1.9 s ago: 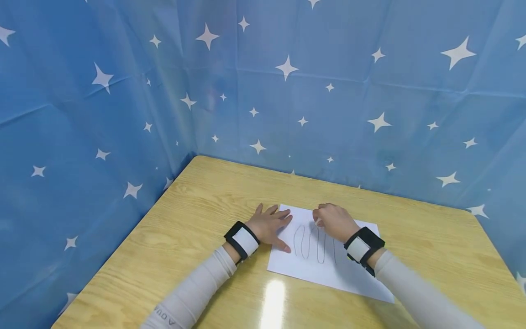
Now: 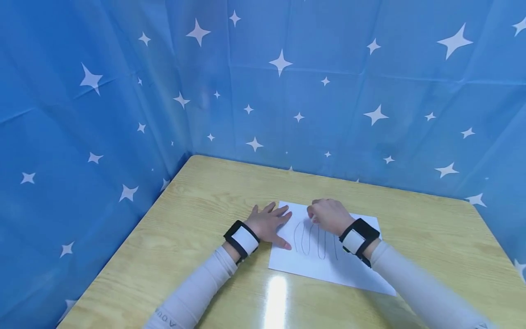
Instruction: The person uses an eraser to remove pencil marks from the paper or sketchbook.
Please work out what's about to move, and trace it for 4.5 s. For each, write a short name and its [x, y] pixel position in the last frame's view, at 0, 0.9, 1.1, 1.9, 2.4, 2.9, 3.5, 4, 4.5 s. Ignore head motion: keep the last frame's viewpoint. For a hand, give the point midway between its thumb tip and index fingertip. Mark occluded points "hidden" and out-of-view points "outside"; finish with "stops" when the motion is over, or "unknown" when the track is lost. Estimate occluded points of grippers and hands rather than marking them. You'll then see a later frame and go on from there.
small white eraser: [312, 218] [333, 223] [299, 217] [300, 218] [307, 216] [329, 221] [333, 223] [317, 222] hidden
right hand: [309, 220] [326, 224] [299, 217] [300, 219] [305, 219] [322, 223] [327, 224] [314, 224] unknown

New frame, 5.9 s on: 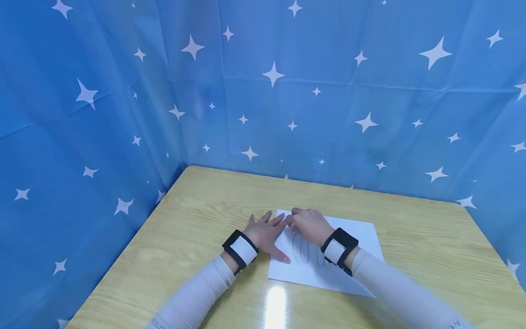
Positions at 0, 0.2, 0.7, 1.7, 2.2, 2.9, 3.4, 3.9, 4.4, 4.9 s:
small white eraser: [325, 232] [320, 231] [324, 232] [332, 234] [312, 231] [319, 232] [296, 226] [322, 229] [329, 235] [331, 236]
right hand: [292, 226] [315, 232] [290, 227] [326, 234] [309, 233] [315, 232] [295, 225] [317, 229] [325, 235] [291, 230]

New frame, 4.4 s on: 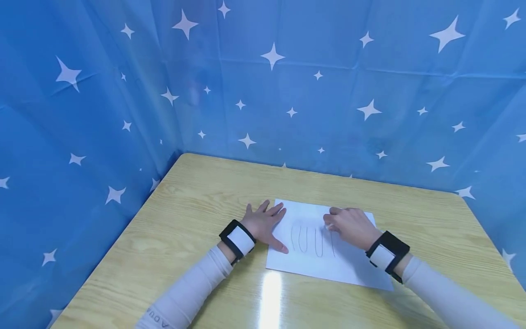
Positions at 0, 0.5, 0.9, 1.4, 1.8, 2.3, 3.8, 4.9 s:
small white eraser: [328, 227] [330, 227] [332, 228] [311, 226] [305, 221] [334, 231] stops
right hand: [323, 226] [289, 221] [326, 228] [308, 226] [301, 223] [328, 231] [332, 232] [289, 223]

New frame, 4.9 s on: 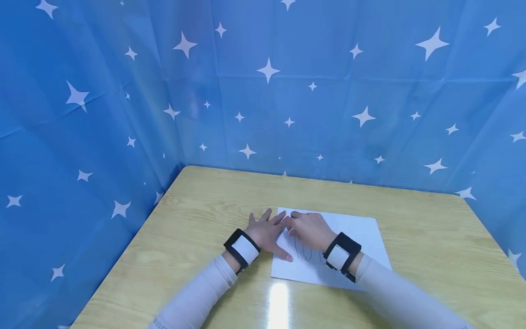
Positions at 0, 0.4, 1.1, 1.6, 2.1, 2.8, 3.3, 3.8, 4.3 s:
small white eraser: [335, 236] [334, 236] [334, 238] [323, 235] hidden hidden [309, 233] [335, 241] [335, 241]
right hand: [291, 230] [327, 236] [328, 237] [320, 235] [288, 231] unknown

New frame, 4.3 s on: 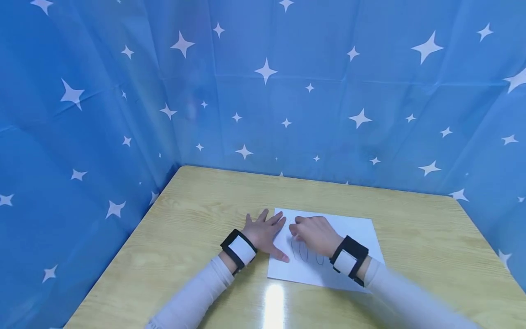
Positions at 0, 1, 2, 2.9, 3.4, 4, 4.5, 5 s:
small white eraser: [332, 242] [332, 243] hidden [302, 239] [309, 239] [318, 239] [334, 244] [332, 245]
right hand: [296, 237] [326, 243] [293, 236] [303, 241] [292, 238] [315, 240] [326, 244] [301, 241]

